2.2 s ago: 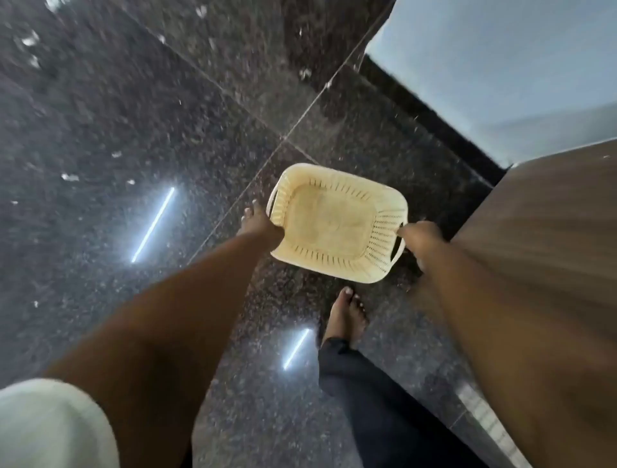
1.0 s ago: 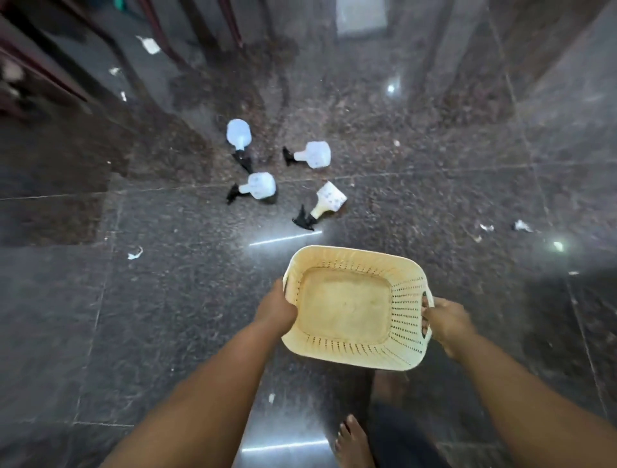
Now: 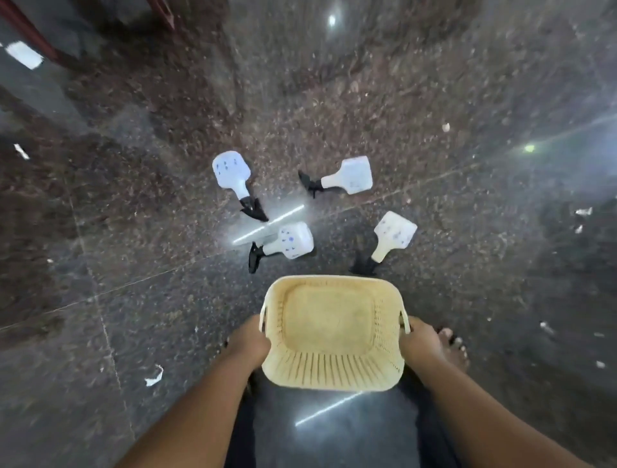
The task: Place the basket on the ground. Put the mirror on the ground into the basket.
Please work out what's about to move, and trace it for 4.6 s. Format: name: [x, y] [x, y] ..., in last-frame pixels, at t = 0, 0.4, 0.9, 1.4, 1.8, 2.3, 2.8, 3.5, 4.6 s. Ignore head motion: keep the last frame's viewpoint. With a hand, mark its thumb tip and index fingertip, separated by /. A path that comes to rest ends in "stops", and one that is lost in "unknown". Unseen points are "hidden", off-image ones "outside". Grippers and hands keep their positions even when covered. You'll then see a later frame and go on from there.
cream plastic basket: [334, 332] [305, 320] stops
white spray bottle with black trigger: [287, 242] [287, 242] [287, 242] [287, 241] [289, 242] [204, 259] [290, 326] [303, 290] [300, 294]
yellowish spray bottle with black trigger: [389, 237] [389, 237] [389, 237] [396, 233] [396, 223] [400, 276] [334, 317] [335, 298] [334, 297]
left hand: [268, 335]/[274, 335] [240, 323]/[246, 323] [248, 255]/[244, 271] [266, 265]/[260, 245] [268, 262]/[259, 254] [194, 286]/[172, 291] [286, 344]/[276, 339] [307, 290]/[304, 294] [245, 229]/[239, 234]
right hand: [407, 335]/[396, 334] [364, 330]/[357, 328] [374, 271]/[370, 267] [365, 275]/[372, 263] [380, 270]/[382, 257] [414, 289]/[422, 301] [338, 326]/[339, 320] [336, 302]/[342, 299] [318, 217]/[316, 202]

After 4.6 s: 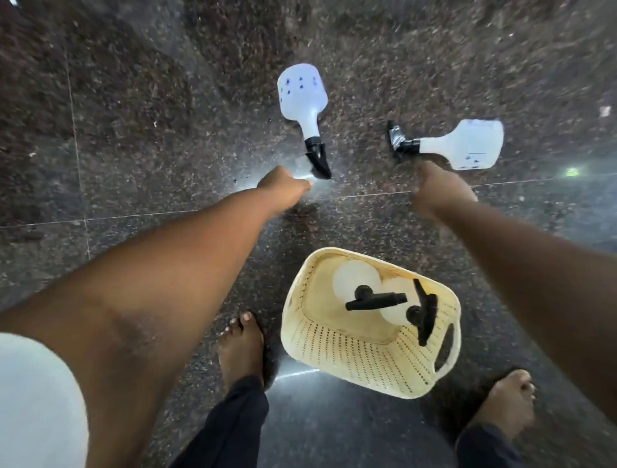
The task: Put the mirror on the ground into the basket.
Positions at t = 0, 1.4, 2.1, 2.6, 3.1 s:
cream plastic basket: [369, 322] [369, 322] [369, 322] [369, 322] [390, 346]
white spray bottle with black trigger: [360, 288] [360, 288] [360, 288] [360, 288] [376, 307]
yellowish spray bottle with black trigger: [408, 306] [408, 306] [408, 306] [408, 306] [440, 332]
bluish spray bottle with black trigger: [305, 104] [278, 395] [328, 316] [335, 331] [342, 353]
white spray bottle with black trigger: [463, 145] [543, 435] [380, 344] [386, 350] [398, 368]
left hand: [311, 183]/[296, 187] [246, 436]/outside [327, 316]/[321, 336] [305, 301]/[284, 298] [304, 334]/[307, 322]
right hand: [418, 192]/[415, 170] outside/[555, 445] [382, 349]/[376, 350] [461, 377]/[471, 371] [488, 379]/[465, 367]

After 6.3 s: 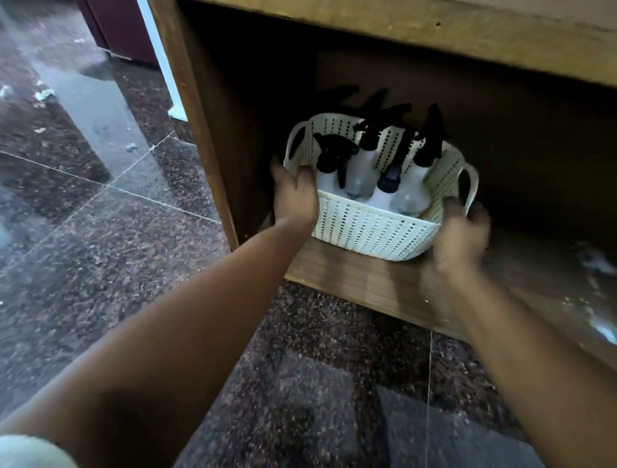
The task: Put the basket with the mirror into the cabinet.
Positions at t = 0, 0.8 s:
cream plastic basket: [378, 191] [381, 163]
white spray bottle with black trigger: [364, 159] [371, 131]
yellowish spray bottle with black trigger: [416, 178] [419, 147]
bluish spray bottle with black trigger: [329, 174] [337, 142]
white spray bottle with black trigger: [386, 188] [387, 159]
left hand: [305, 158]/[279, 149] [332, 161]/[299, 153]
right hand: [448, 189]/[459, 191] [435, 175]/[471, 196]

